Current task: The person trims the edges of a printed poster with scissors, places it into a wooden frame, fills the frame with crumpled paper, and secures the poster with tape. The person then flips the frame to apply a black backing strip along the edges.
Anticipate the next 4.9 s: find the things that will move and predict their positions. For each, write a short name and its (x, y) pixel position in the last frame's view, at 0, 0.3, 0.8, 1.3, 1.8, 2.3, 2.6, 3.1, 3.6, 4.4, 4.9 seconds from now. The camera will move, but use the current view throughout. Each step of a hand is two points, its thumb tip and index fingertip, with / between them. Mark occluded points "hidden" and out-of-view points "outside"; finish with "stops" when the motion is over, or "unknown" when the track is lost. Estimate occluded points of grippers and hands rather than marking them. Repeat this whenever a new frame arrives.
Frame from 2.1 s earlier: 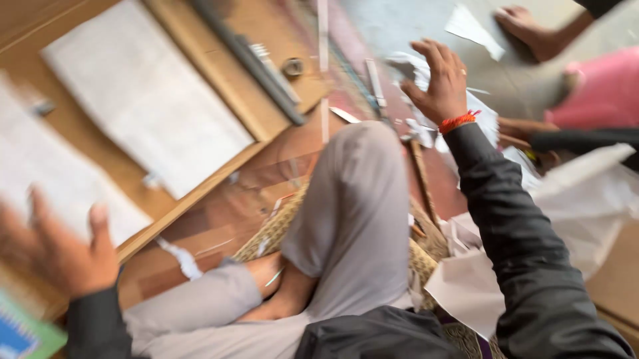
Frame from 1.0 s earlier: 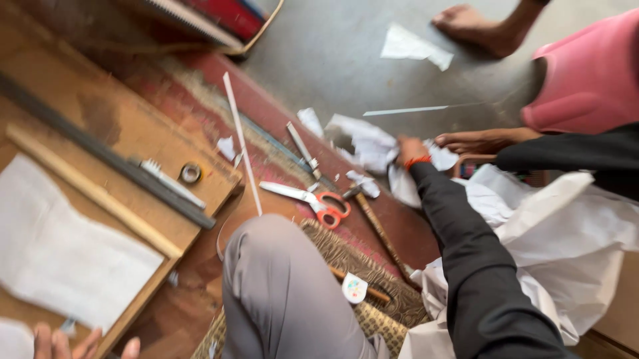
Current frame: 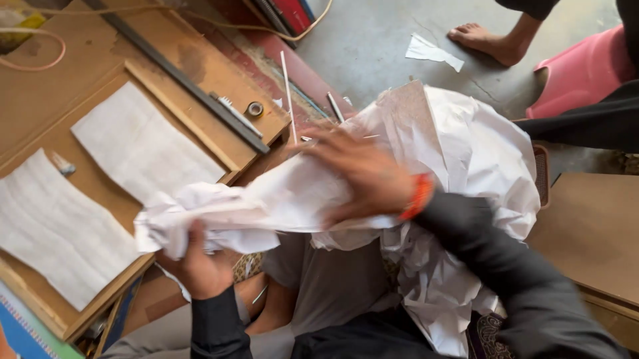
crumpled white paper bunch: (215, 211) (192, 239) (314, 170) (89, 91) outside (313, 270) (265, 240) outside (128, 239) (145, 192) (99, 195)
large white paper sheet: (454, 150) (458, 158) (431, 134) (289, 85) (259, 209) (370, 114) (333, 101) (402, 110) (369, 93) stops
left hand: (192, 221)/(164, 202) (205, 254)/(175, 224) (316, 159)/(301, 137) (152, 127)/(83, 48) outside (321, 265)/(314, 252) (225, 252)/(226, 245) outside (145, 227)/(114, 214) (189, 218)/(128, 190) (87, 215)/(65, 196)
right hand: (327, 229)/(305, 148) (403, 192)/(401, 178) (424, 202)/(413, 136) (456, 161)/(474, 89) (347, 113)/(325, 89) (338, 232)/(291, 187) (374, 212)/(338, 180) (402, 191)/(385, 138) (197, 275)/(163, 227) (133, 159)/(141, 142) (138, 198)/(108, 185)

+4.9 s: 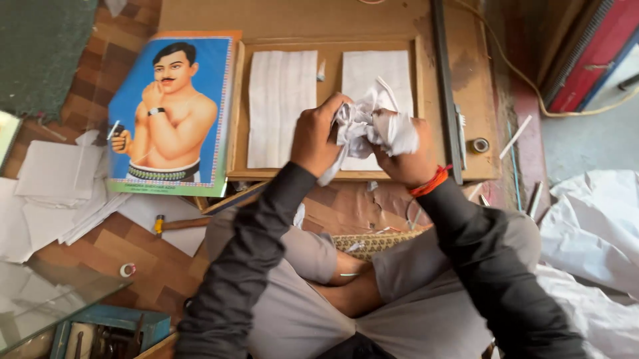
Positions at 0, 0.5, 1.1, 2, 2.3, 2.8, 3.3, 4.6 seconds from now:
crumpled white paper bunch: (367, 125) (343, 101) (361, 86) (327, 98) (349, 89) (329, 100) (325, 103) (292, 106)
left hand: (344, 129)/(350, 108) (312, 89)/(308, 68) (336, 88)/(340, 71) (307, 67)/(307, 57) (302, 104)/(299, 79) (274, 79)/(272, 56) (267, 110)/(277, 92) (251, 103)/(232, 79)
right hand: (375, 144)/(373, 122) (361, 150)/(371, 125) (367, 104)/(369, 85) (346, 111)/(352, 99) (377, 95)/(376, 76) (377, 78)/(388, 34) (381, 124)/(376, 93) (296, 109)/(264, 95)

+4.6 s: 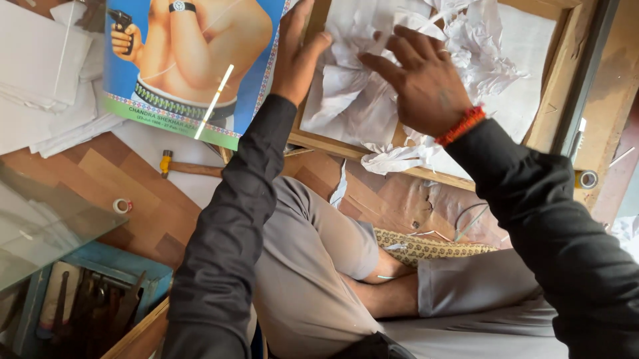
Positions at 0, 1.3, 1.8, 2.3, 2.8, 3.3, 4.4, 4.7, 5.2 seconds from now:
crumpled white paper bunch: (404, 75) (404, 80) (418, 76) (414, 77) (412, 70) (412, 76) (413, 75) (413, 79) (439, 92)
left hand: (331, 42)/outside (334, 121)/(342, 110) (373, 124)/(370, 69) (374, 101)/(355, 44) (378, 137)/(395, 86) (404, 156)/(413, 127) (431, 148)/(436, 91) (448, 111)/(442, 73) (464, 4)/(460, 0)
right hand: (405, 80)/(371, 47) (431, 129)/(423, 131) (409, 166)/(401, 156) (461, 162)/(451, 136) (418, 161)/(413, 146) (455, 109)/(464, 88) (458, 59)/(455, 43) (461, 64)/(471, 40) (517, 33)/(529, 27)

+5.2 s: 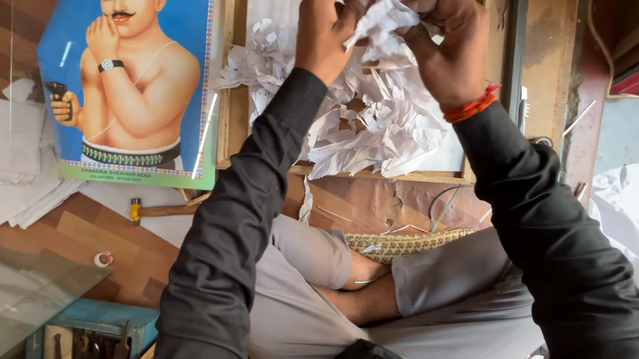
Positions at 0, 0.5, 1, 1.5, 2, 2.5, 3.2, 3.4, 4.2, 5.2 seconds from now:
crumpled white paper bunch: (354, 95) (341, 89) (344, 89) (343, 87) (346, 85) (340, 88) (344, 80) stops
large white paper sheet: (617, 204) (617, 204) (617, 204) (617, 204) (617, 204) (617, 204) (617, 204) (617, 204) (617, 204) outside
left hand: (358, 6)/(354, 3) outside (332, 45)/(345, 26) (291, 20)/(289, 5) (329, 124)/(306, 61) (283, 174)/(276, 149) (295, 95)/(236, 53) (302, 96)/(257, 52) (272, 95)/(225, 66) (285, 156)/(242, 115)
right hand: (402, 27)/(407, 20) (410, 11)/outside (375, 67)/(372, 23) (381, 137)/(371, 96) (389, 111)/(402, 65) (367, 143)/(358, 130) (322, 98)/(328, 48) (335, 90)/(350, 61) (433, 143)/(454, 97) (576, 268)/(595, 251)

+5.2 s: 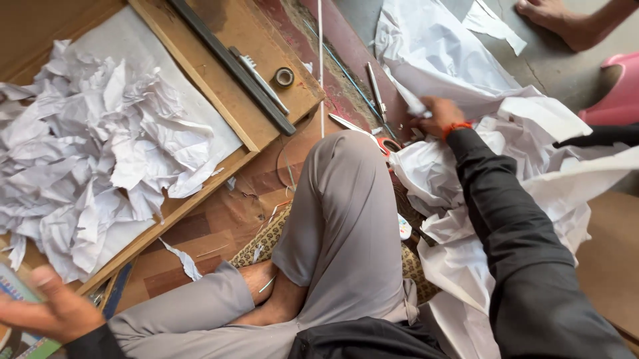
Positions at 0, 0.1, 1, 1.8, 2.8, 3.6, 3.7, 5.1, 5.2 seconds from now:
large white paper sheet: (439, 60) (433, 55) (360, 105) (388, 77) (419, 68) stops
crumpled white paper wad: hidden hidden (318, 233) (308, 202) (257, 208) (97, 231) (120, 171) (46, 49) (51, 56)
left hand: (45, 276)/outside (89, 264)/(6, 264) (291, 277)/(272, 249) (307, 195)/(291, 168) (266, 234)/(195, 182) (57, 197)/(42, 181) (127, 204)/(81, 175) (67, 67)/outside (43, 68)/(12, 24)
right hand: (416, 122)/(419, 99) (429, 99)/(434, 94) (369, 207)/(353, 198) (321, 220)/(355, 226) (267, 215)/(254, 180) (155, 255)/(112, 236) (146, 201)/(118, 148) (39, 52)/(33, 26) (44, 60)/(33, 29)

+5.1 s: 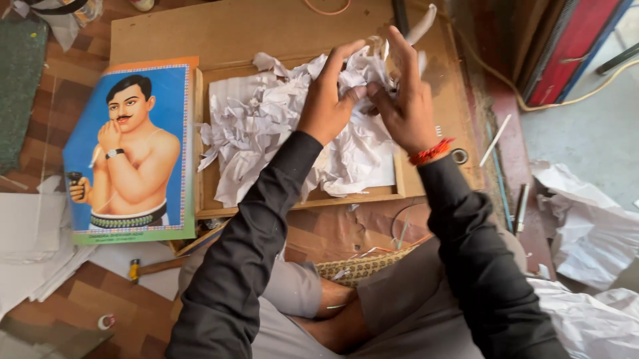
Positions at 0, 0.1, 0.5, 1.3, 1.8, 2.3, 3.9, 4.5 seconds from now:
crumpled white paper wad: (367, 75) (360, 78) (344, 67) (342, 76) (358, 100) (321, 103) hidden hidden
left hand: (361, 87)/(362, 45) (346, 80)/(360, 54) (322, 20)/(317, 22) (324, 82)/(326, 50) (363, 141)/(365, 119) (310, 101)/(297, 72) (229, 105)/(214, 86) (129, 248)/(113, 248)
right hand: (369, 76)/(376, 62) (358, 78)/(365, 61) (364, 79)/(372, 79) (371, 100)/(374, 63) (381, 92)/(371, 72) (359, 98)/(373, 60) (370, 122)/(374, 102) (381, 189)/(386, 176)

